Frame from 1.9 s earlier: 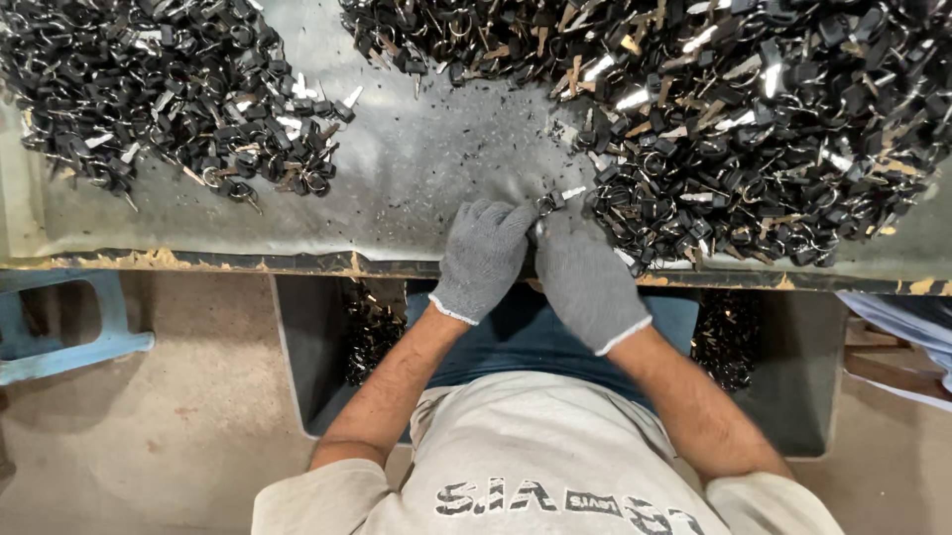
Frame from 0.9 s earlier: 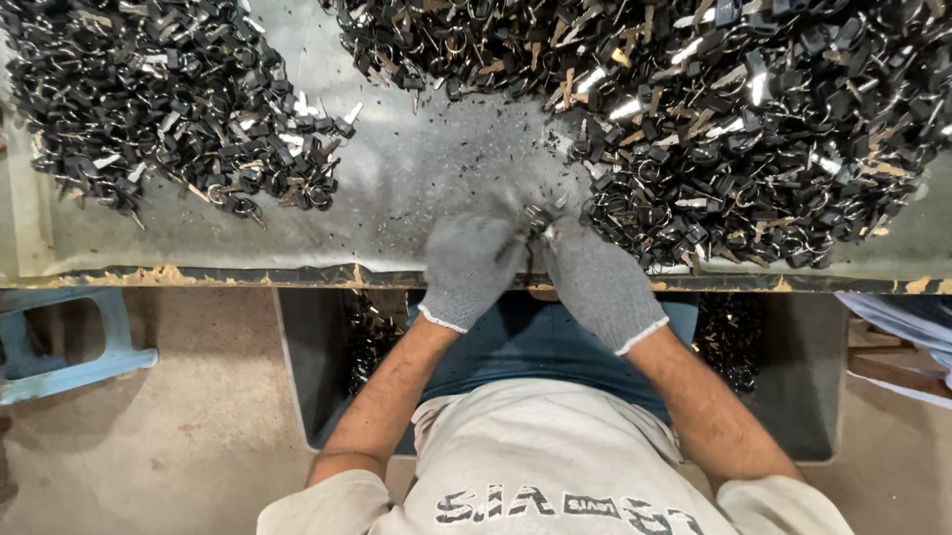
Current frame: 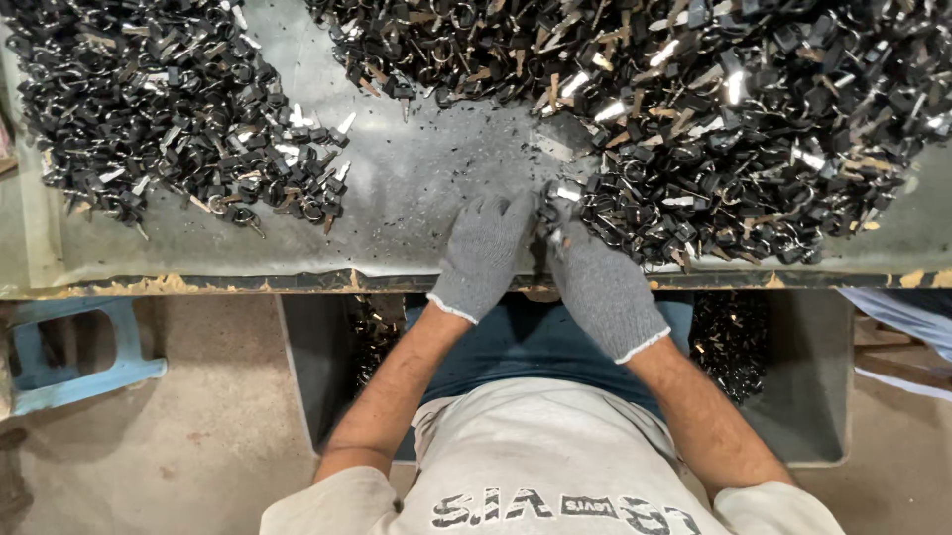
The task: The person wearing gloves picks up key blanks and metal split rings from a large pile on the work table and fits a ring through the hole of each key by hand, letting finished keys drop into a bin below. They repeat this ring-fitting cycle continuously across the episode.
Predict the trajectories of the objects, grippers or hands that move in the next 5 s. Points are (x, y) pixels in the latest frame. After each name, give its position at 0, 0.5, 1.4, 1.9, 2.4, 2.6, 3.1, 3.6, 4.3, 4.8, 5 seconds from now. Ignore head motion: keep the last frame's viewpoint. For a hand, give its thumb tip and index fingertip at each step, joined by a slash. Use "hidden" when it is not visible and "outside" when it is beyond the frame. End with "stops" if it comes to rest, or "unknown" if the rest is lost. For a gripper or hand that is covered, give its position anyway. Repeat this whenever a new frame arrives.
black-headed keys on ring: (556, 202) (555, 214) (529, 216) (538, 234) (525, 226) (520, 226) (522, 223) (528, 226) (530, 221) (534, 217) (537, 238)
small metal hand tool: (555, 238) (563, 242) (542, 236) (543, 250) (554, 241) (532, 263) (538, 237) (536, 236) (543, 241) (552, 225) (556, 249)
left hand: (521, 228)/(528, 195) (534, 229)/(536, 205) (518, 245)/(521, 219) (520, 259)/(516, 245) (523, 260)/(503, 250) (513, 229)/(503, 197) (512, 245)/(514, 221) (518, 240)/(519, 224) (514, 252)/(514, 225) (514, 250)/(508, 213) (518, 253)/(512, 236)
right hand: (555, 260)/(573, 240) (561, 264)/(582, 243) (535, 255)/(545, 241) (560, 265)/(571, 245) (547, 257)/(560, 244) (531, 282)/(520, 232) (533, 260)/(544, 208) (542, 261)/(547, 202) (545, 258)/(555, 207) (547, 246)/(557, 207) (555, 276)/(567, 240)

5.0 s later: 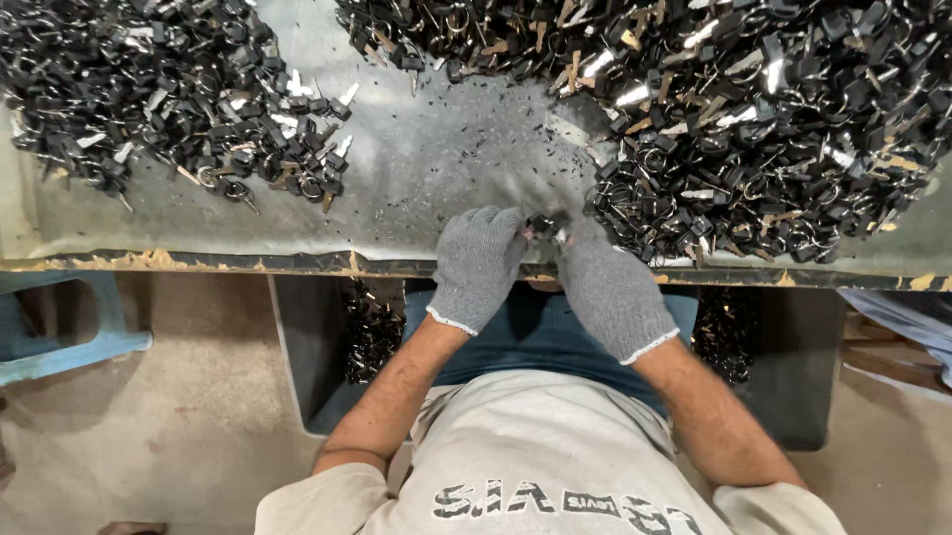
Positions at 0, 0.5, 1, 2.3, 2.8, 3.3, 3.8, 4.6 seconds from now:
black-headed keys on ring: (543, 224) (530, 212) (546, 209) (333, 217) stops
black-headed keys on ring: hidden hidden hidden (542, 190) (539, 199) (535, 201) (548, 214) (538, 198)
small metal hand tool: (561, 236) (544, 234) (547, 223) (542, 214) (546, 211) (558, 202) (545, 235) (550, 224)
left hand: (522, 239)/(518, 222) (521, 245)/(532, 213) (521, 236)/(526, 210) (518, 222)/(526, 198) (519, 224)/(526, 197) (518, 229)/(516, 197) (530, 241)/(528, 229) (512, 221)/(520, 190)
right hand: (559, 264)/(572, 227) (533, 260)/(536, 233) (535, 250)/(557, 233) (558, 235)/(567, 198) (548, 234)/(559, 184) (546, 225)/(555, 222) (552, 242)/(565, 230) (547, 244)/(565, 224)

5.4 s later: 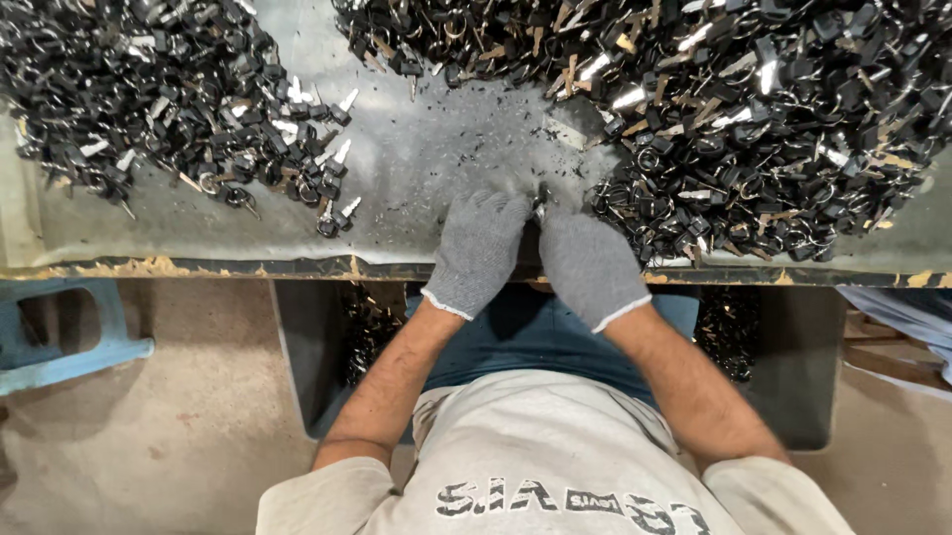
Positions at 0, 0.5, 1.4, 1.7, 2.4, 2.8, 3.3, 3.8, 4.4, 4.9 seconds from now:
black-headed keys on ring: (538, 199) (540, 194) (537, 217) (541, 210) (544, 216) (538, 217) (325, 110) stops
black-headed keys on ring: hidden hidden hidden hidden hidden hidden (583, 190) (556, 224) (556, 226) (533, 210)
small metal hand tool: (540, 213) (540, 210) (553, 232) (537, 234) (536, 240) (547, 226) (546, 241) (545, 255) (543, 235) (542, 218)
left hand: (517, 222)/(523, 206) (516, 224)/(518, 205) (516, 232)/(513, 207) (516, 239)/(530, 215) (516, 243)/(531, 220) (516, 241)/(525, 211) (589, 207)/(578, 163) (535, 223)/(547, 190) (554, 232)/(557, 212) (519, 228)/(520, 208)
right hand: (544, 233)/(551, 220) (549, 226)/(560, 216) (555, 255)/(574, 201) (543, 260)/(559, 230) (541, 258)/(556, 235) (550, 251)/(553, 238) (565, 292)/(581, 252) (545, 277)/(564, 257) (562, 251)/(580, 242) (540, 241)/(554, 227)

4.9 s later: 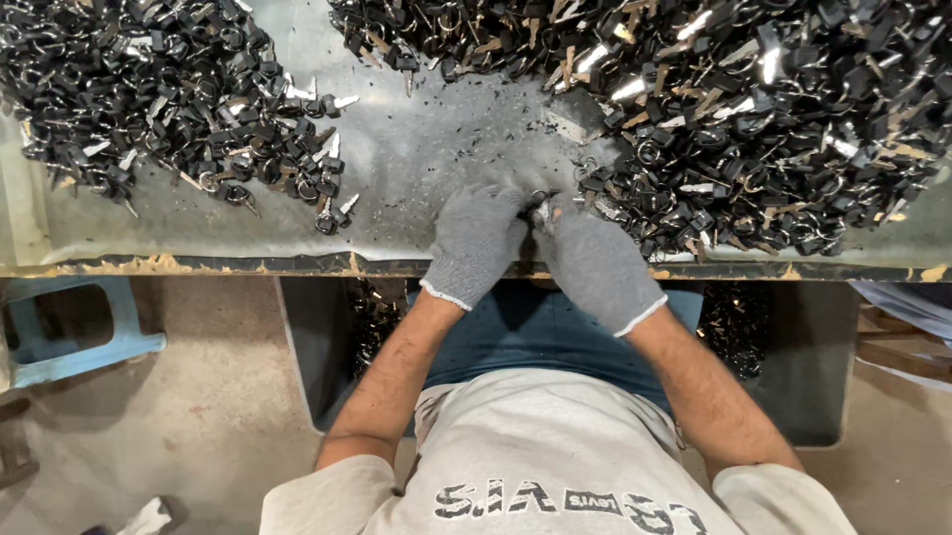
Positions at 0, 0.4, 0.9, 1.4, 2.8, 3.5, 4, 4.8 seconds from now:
small metal hand tool: (543, 213) (545, 225) (559, 223) (541, 230) (555, 238) (540, 220) (548, 209) (543, 238)
left hand: (520, 223)/(521, 203) (520, 228)/(520, 208) (527, 227)/(521, 209) (514, 224)/(517, 192) (501, 233)/(510, 200) (521, 226)/(522, 205) (519, 227)/(517, 199) (523, 243)/(518, 230)
right hand: (541, 236)/(555, 222) (553, 243)/(569, 231) (549, 245)/(569, 215) (550, 244)/(554, 228) (549, 253)/(563, 226) (559, 238)/(569, 211) (543, 238)/(561, 225) (557, 249)/(566, 229)

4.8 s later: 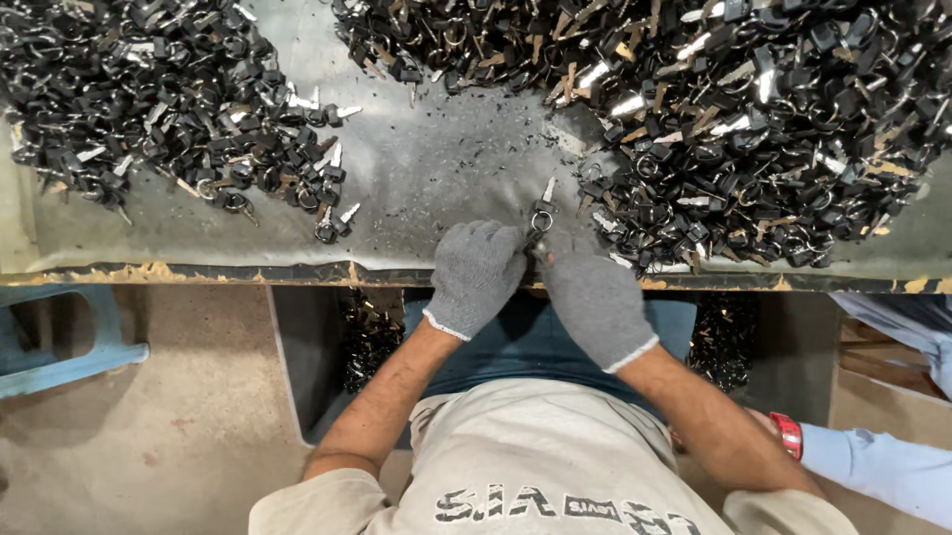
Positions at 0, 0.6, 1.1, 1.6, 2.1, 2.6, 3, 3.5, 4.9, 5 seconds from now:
black-headed keys on ring: (541, 217) (471, 215) (336, 192) stops
black-headed keys on ring: hidden hidden (592, 200) (541, 210) (541, 214) (541, 211) (531, 218) (530, 214) (523, 230) (521, 229)
small metal hand tool: (540, 248) (547, 244) (557, 263) (551, 238) (543, 242) (549, 243) (548, 231) (537, 248) (544, 263) (526, 266)
left hand: (521, 253)/(516, 240) (475, 212)/(467, 221) (573, 204)/(577, 184) (522, 243)/(521, 220) (518, 246)/(521, 223) (520, 243)/(518, 221) (519, 243)/(523, 222) (512, 252)/(528, 221) (507, 235)/(516, 194) (515, 219)/(534, 188)
right hand: (554, 259)/(563, 240) (547, 264)/(563, 213) (556, 282)/(575, 256) (547, 263)/(558, 229) (550, 260)/(566, 204) (545, 260)/(560, 225) (548, 259)/(563, 243) (549, 263)/(562, 250) (542, 277)/(553, 261) (529, 287)/(542, 274)

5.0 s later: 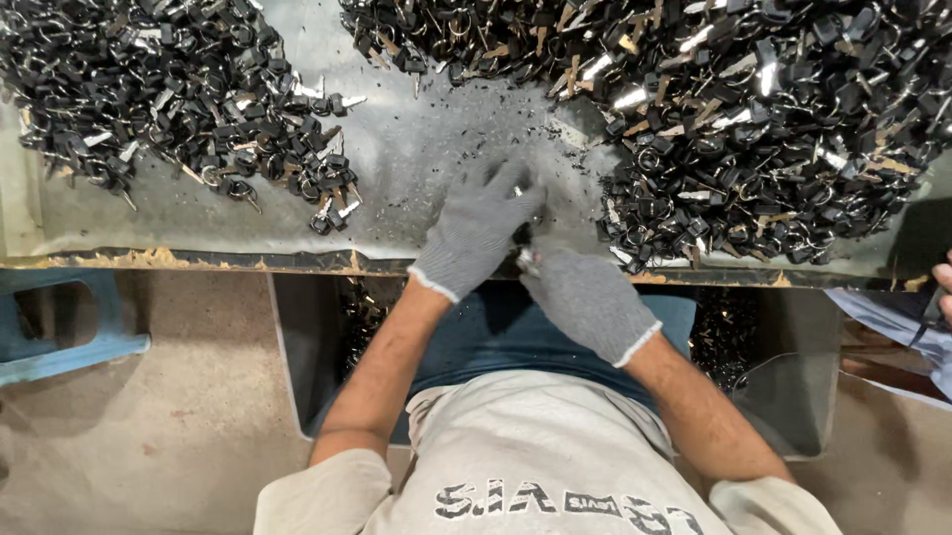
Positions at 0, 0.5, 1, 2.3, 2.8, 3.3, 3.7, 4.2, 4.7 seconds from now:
black-headed keys on ring: (522, 223) (530, 205) (523, 204) (523, 199) (537, 211) (537, 215) (342, 199) stops
black-headed keys on ring: hidden hidden hidden hidden hidden hidden hidden (564, 169) (539, 203)
small metal hand tool: (527, 260) (535, 228) (538, 226) (526, 234) (549, 239) (540, 231) (556, 274) (555, 236) (551, 219)
left hand: (516, 213)/(536, 182) (507, 231)/(509, 216) (507, 231)/(509, 210) (503, 237)/(523, 208) (515, 241)/(508, 232) (518, 241)/(513, 235) (550, 187)/(541, 187) (546, 187)/(541, 152) (516, 226)/(521, 201)
right hand: (529, 282)/(543, 269) (539, 244)/(559, 194) (543, 244)/(553, 221) (537, 264)/(546, 228) (554, 261)/(566, 221) (552, 249)/(563, 234) (559, 299)/(572, 287) (558, 253)/(574, 221) (538, 243)/(558, 233)

